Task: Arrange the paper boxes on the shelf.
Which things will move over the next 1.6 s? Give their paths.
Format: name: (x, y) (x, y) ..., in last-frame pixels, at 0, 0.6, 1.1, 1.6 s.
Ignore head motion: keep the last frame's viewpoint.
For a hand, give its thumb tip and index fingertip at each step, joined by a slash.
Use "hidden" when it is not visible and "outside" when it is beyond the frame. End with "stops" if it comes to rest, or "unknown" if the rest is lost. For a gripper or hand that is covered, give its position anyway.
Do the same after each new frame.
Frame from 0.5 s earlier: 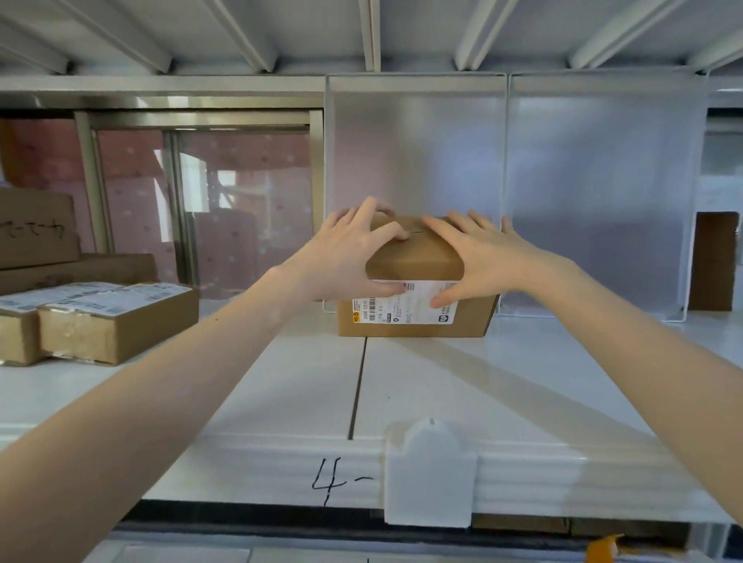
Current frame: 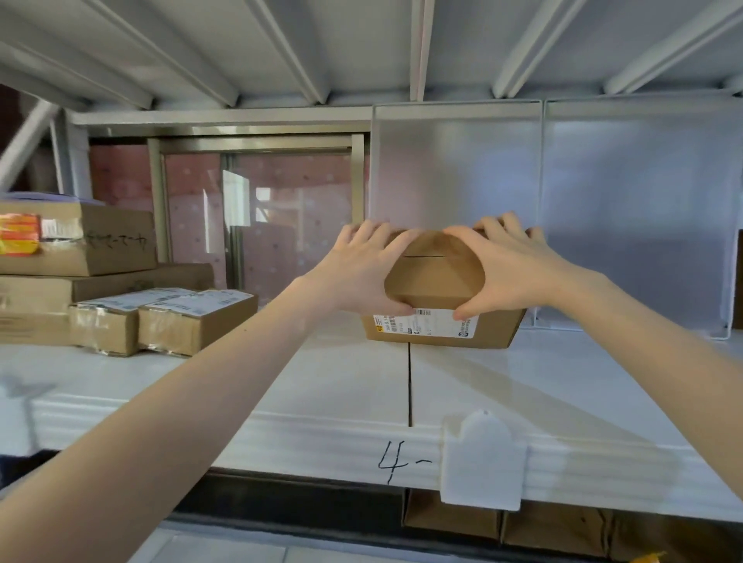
brown cardboard box with white shipping label: (439, 288) (276, 209) (220, 227) (221, 272)
left hand: (414, 311)/(423, 227) (251, 236)/(253, 153) (181, 224)/(188, 176) (188, 237)/(203, 225)
right hand: (450, 316)/(441, 230) (286, 240)/(298, 153) (226, 237)/(246, 176) (215, 271)/(236, 240)

